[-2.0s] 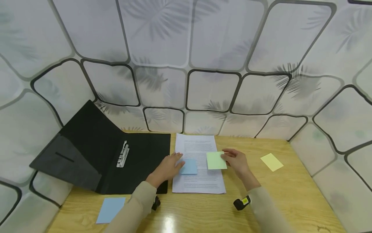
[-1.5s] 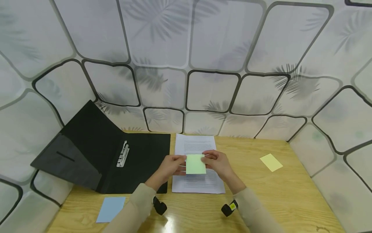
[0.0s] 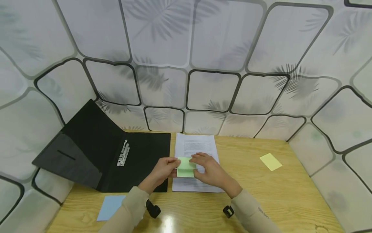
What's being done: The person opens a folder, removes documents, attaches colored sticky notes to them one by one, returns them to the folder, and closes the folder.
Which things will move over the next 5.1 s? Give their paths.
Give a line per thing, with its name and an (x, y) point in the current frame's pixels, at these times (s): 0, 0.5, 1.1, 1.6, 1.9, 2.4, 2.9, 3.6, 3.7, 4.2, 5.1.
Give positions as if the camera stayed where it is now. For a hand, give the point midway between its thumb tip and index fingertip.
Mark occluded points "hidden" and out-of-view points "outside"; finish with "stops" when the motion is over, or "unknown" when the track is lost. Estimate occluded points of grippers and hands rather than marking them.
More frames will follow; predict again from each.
green sticky note pad: (185, 169) (186, 170) (186, 169) (190, 176) (180, 189) (157, 206) (149, 209) stops
single green sticky note: (186, 164) (187, 163) (188, 160) (195, 150) (201, 148) (201, 150) (201, 151) (202, 152) (202, 152) (202, 152) (201, 160)
left hand: (181, 161) (182, 161) (183, 163) (184, 172) (173, 183) (150, 200) (142, 203) (142, 203) (140, 204) (156, 180) (194, 161)
right hand: (191, 166) (192, 163) (194, 159) (202, 153) (207, 151) (206, 154) (207, 155) (207, 155) stops

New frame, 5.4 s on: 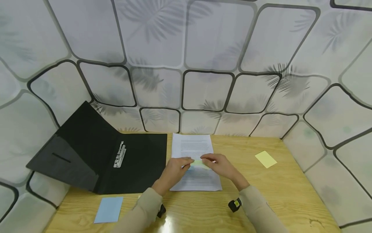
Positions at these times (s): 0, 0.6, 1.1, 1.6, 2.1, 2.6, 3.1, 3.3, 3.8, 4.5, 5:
single green sticky note: (198, 162) (206, 174) (205, 175) (204, 175) (202, 176) (203, 175) (205, 175) (205, 175) (205, 175) (205, 175) (203, 169)
left hand: (193, 163) (198, 171) (198, 173) (197, 173) (197, 173) (197, 174) (200, 174) (200, 174) (201, 175) (200, 186) (197, 176)
right hand: (202, 158) (207, 165) (205, 166) (205, 167) (202, 169) (206, 172) (208, 172) (209, 171) (211, 172) (210, 171) (222, 162)

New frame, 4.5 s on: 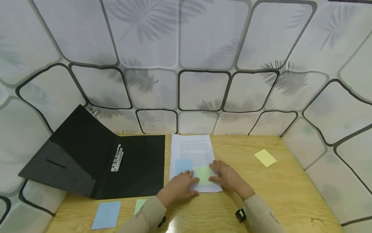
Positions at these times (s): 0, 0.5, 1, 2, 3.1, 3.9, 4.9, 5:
white printed page: (194, 162) (193, 157) (191, 152) (147, 153) (143, 154) stops
left hand: (199, 187) (196, 177) (181, 164) (129, 176) (155, 169) (178, 179) stops
right hand: (210, 171) (221, 162) (212, 172) (213, 174) (213, 174) (235, 159) (268, 159) (268, 158)

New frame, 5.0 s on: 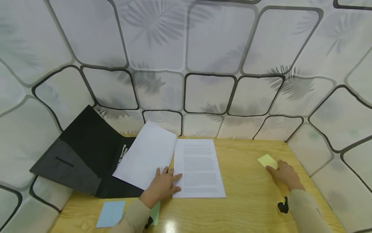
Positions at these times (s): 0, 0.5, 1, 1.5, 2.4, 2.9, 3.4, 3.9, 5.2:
yellow sticky note pad: (268, 162) (266, 164) (266, 164) (258, 165) (214, 166) (198, 175) (193, 172) stops
left hand: (182, 182) (181, 182) (182, 181) (182, 182) (188, 171) (192, 168) (187, 168) stops
right hand: (272, 164) (269, 167) (270, 166) (265, 163) (221, 161) (204, 167) (195, 172) (194, 173) (195, 169)

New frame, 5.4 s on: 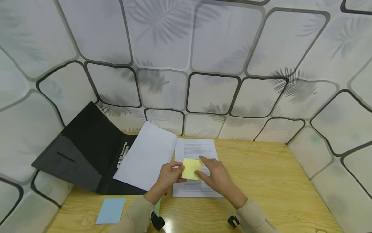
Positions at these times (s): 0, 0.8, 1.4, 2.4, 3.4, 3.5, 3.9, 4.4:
yellow sticky note pad: (192, 169) (193, 171) (192, 172) (192, 175) (188, 200) (186, 202) (185, 208) (185, 209)
single yellow sticky note: hidden (195, 168) (193, 166) (191, 166) (207, 152) (206, 152) (204, 154) (204, 155)
left hand: (186, 166) (187, 167) (186, 168) (186, 170) (181, 198) (180, 201) (179, 206) (178, 208)
right hand: (197, 164) (195, 166) (198, 169) (197, 165) (213, 157) (211, 158) (210, 160) (210, 161)

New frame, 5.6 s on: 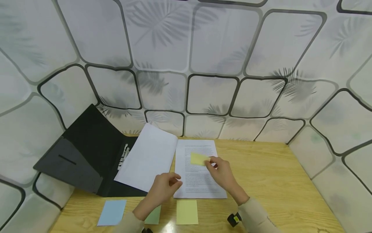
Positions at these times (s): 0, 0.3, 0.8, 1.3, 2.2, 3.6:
single yellow sticky note: (199, 159) (198, 161) (196, 166) (195, 168) (198, 179) (197, 179)
left hand: (182, 181) (187, 167) (190, 167) (189, 169) (195, 180) (194, 181)
right hand: (206, 165) (203, 166) (201, 168) (203, 166) (203, 170) (198, 173)

